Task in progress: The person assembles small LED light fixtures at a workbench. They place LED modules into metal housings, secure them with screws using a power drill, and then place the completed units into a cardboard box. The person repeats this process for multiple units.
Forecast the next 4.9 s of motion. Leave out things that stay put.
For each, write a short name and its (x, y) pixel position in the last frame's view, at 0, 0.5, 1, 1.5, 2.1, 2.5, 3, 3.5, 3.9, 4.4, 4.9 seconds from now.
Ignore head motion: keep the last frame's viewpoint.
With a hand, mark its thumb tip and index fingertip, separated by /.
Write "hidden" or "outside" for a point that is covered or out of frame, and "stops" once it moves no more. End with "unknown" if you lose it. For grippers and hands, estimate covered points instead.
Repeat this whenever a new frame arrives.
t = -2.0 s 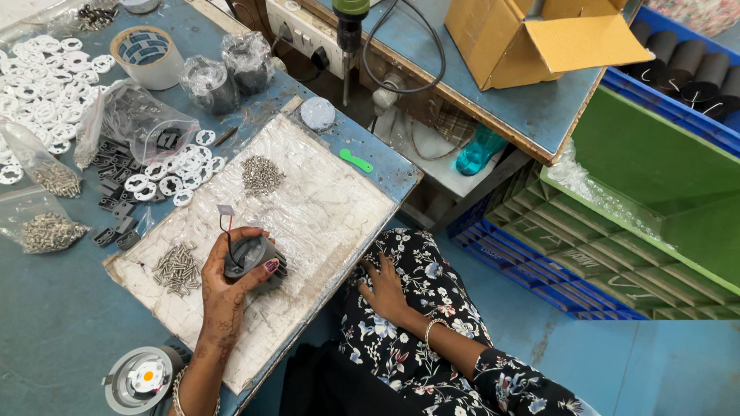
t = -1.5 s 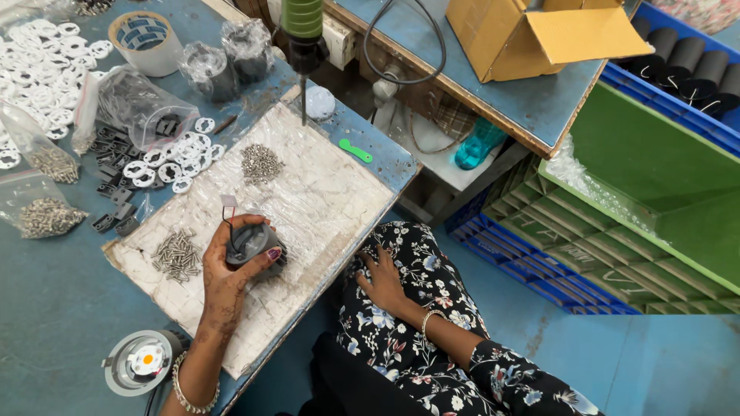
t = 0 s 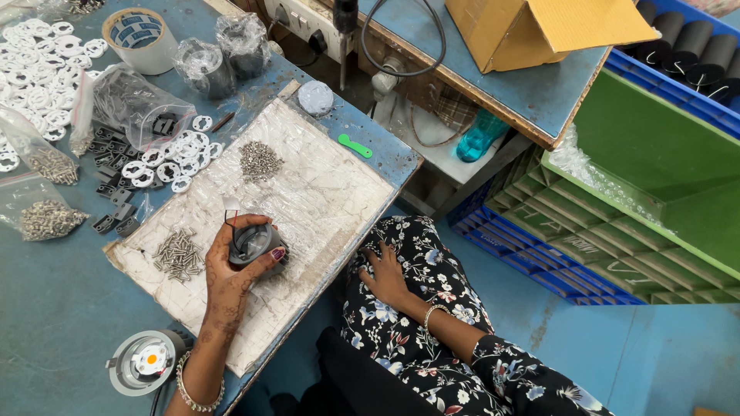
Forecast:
dark grey cylindrical lamp housing: (257, 246) (258, 246) (258, 246) (258, 246) (259, 246) (258, 245) (258, 243) (271, 241) (274, 239) (284, 239) (286, 237)
small square LED chip with wires: (231, 203) (234, 205) (235, 206) (235, 206) (235, 208) (235, 209) (235, 206) (249, 196) (260, 188) (270, 191) hidden
left hand: (278, 256)/(264, 224) (281, 257)/(266, 225) (282, 255)/(266, 225) (282, 255)/(268, 225) (284, 256)/(268, 225) (282, 255)/(267, 224) (284, 251)/(266, 220) (300, 251)/(270, 207) (301, 247)/(270, 207) (312, 244)/(279, 206) (311, 239)/(283, 202)
right hand: (361, 271)/(365, 248) (361, 272)/(364, 248) (361, 272)/(364, 249) (361, 271)/(364, 248) (361, 270)/(366, 247) (361, 269)/(365, 246) (362, 266)/(368, 243) (331, 309)/(325, 290) (337, 305)/(335, 279) (291, 321)/(274, 301) (286, 325)/(269, 307)

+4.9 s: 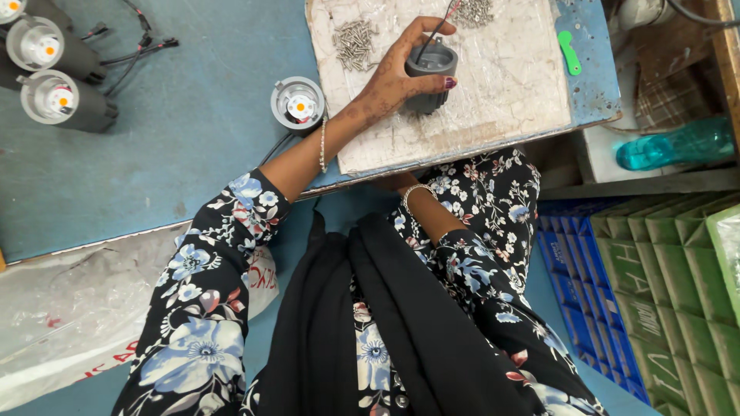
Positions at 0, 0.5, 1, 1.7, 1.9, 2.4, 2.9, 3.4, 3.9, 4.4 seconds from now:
left hand: (451, 90)/(450, 33) (444, 92)/(441, 31) (442, 87)/(438, 27) (433, 83)/(425, 25) (435, 84)/(427, 24) (436, 85)/(427, 32) (436, 86)/(426, 40) stops

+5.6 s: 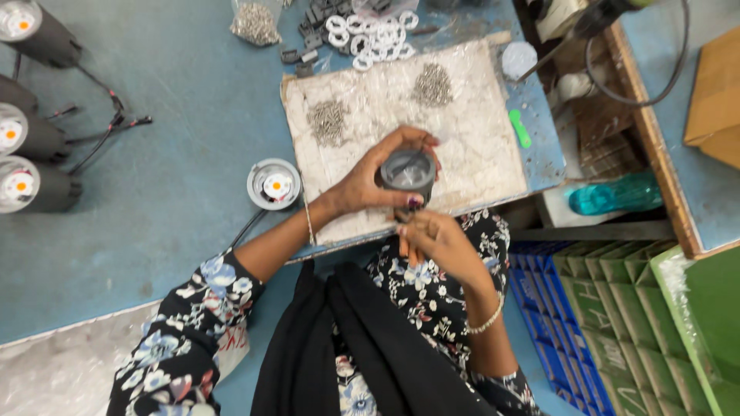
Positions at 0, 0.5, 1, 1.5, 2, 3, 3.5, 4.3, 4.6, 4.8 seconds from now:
dark grey cylindrical lamp housing: (407, 174) (423, 196) (427, 187) (429, 191) (423, 181) (398, 185) (392, 190) (404, 200) (399, 207) (402, 187)
small square LED chip with wires: hidden (431, 167) (430, 173) (448, 161) (417, 171) (400, 179) (394, 177) hidden hidden hidden
left hand: (419, 204)/(433, 143) (430, 218)/(425, 154) (416, 218)/(427, 156) (416, 223)/(422, 155) (428, 228)/(417, 160) (402, 233)/(389, 177) (400, 202)/(386, 177) (395, 221)/(398, 197) (396, 212)/(397, 185) (388, 201)/(389, 175)
right hand: (401, 231)/(403, 238) (418, 178)/(438, 161) (435, 184)/(428, 168) (452, 162)/(448, 152) (420, 172)/(419, 160) (407, 182)/(405, 172) (404, 179)/(406, 169) (387, 228)/(396, 179) (388, 246)/(402, 202) (384, 213)/(403, 171)

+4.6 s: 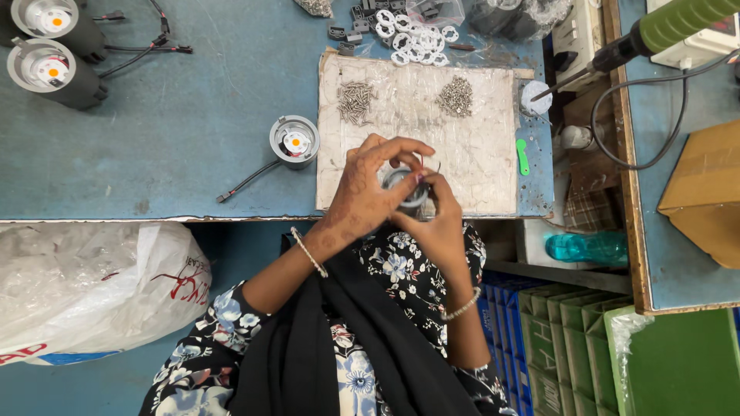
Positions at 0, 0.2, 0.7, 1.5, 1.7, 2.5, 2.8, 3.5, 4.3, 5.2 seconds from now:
dark grey cylindrical lamp housing: (407, 188) (415, 173) stops
small square LED chip with wires: hidden hidden (436, 158) (440, 154) (434, 158) (418, 144) (420, 153) (426, 157) (427, 170) (422, 171)
white plastic LED holder ring: hidden hidden hidden hidden hidden (452, 71) (426, 154) (431, 154) (428, 168) (422, 169)
left hand: (420, 177)/(431, 153) (414, 167)/(424, 143) (430, 167)/(435, 134) (433, 161)/(428, 154) (425, 164)/(420, 163) (411, 148)/(410, 145) (414, 152)/(416, 150) (416, 162)/(418, 156) (417, 177)/(413, 153) (415, 181)/(414, 143)
right hand: (391, 218)/(415, 182) (394, 188)/(424, 155) (442, 161)/(449, 139) (444, 161)/(443, 155) (442, 169)/(438, 162) (442, 77)/(461, 61) (414, 168)/(440, 148) (423, 166)/(445, 150) (436, 179)/(439, 169) (430, 180)/(430, 160)

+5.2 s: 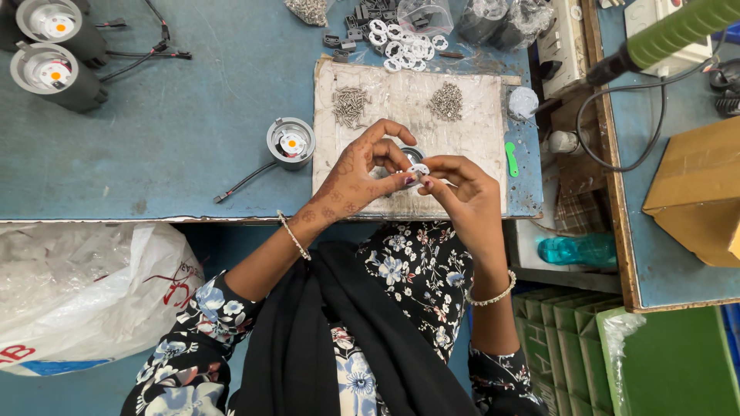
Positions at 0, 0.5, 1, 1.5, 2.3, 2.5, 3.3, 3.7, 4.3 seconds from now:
small square LED chip with wires: (419, 172) (418, 166) (419, 166) (418, 165) (419, 158) (418, 158) (420, 152) stops
white plastic LED holder ring: (419, 170) (418, 165) (419, 166) (418, 164) (419, 158) (418, 158) (420, 152) stops
left hand: (412, 182)/(410, 144) (410, 169)/(411, 159) (412, 170)/(412, 159) (409, 169)/(412, 158) (407, 162)/(411, 154) (406, 162)/(411, 153) (407, 156)/(410, 147) (406, 155)/(411, 146) (401, 151)/(407, 142)
right hand: (426, 180)/(426, 161) (430, 168)/(427, 155) (427, 168)/(426, 160) (427, 167)/(427, 158) (441, 175)/(450, 143) (533, 137)/(551, 120) (542, 117)/(542, 112) (553, 114)/(548, 113) (555, 123)/(554, 121)

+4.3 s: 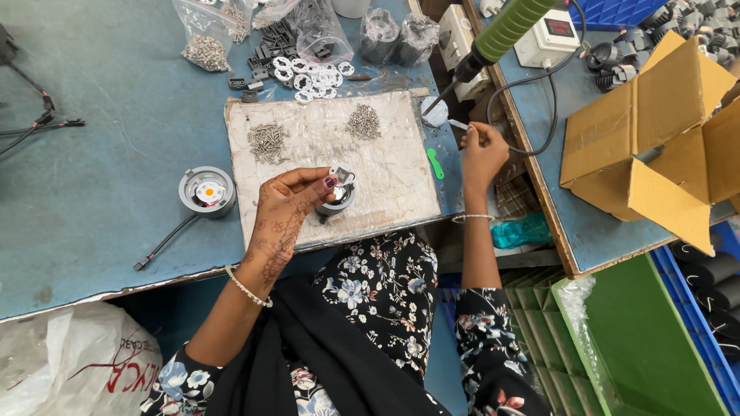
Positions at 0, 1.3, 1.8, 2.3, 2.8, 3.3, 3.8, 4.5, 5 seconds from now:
small square LED chip with wires: (342, 176) (342, 174) (352, 177) (349, 177) (348, 177) (350, 181) stops
white plastic LED holder ring: (342, 176) (342, 174) (352, 177) (349, 177) (348, 177) (350, 181) stops
thin paste applicator stick: (459, 125) (445, 140) (389, 162) (365, 178) (354, 193) (359, 194) (371, 189) (372, 197) (408, 171)
left hand: (325, 182)/(331, 172) (325, 182)/(332, 171) (334, 187)/(342, 177) (333, 187)/(340, 176) (332, 187)/(339, 176) (329, 190)/(339, 178) (332, 191)/(342, 182) stops
right hand: (471, 127)/(470, 125) (461, 147)/(455, 144) (416, 164)/(409, 157) (385, 187)/(386, 177) (363, 210)/(359, 201) (384, 209)/(371, 201) (392, 196)/(388, 188) (389, 206)/(387, 200) (434, 178)/(429, 174)

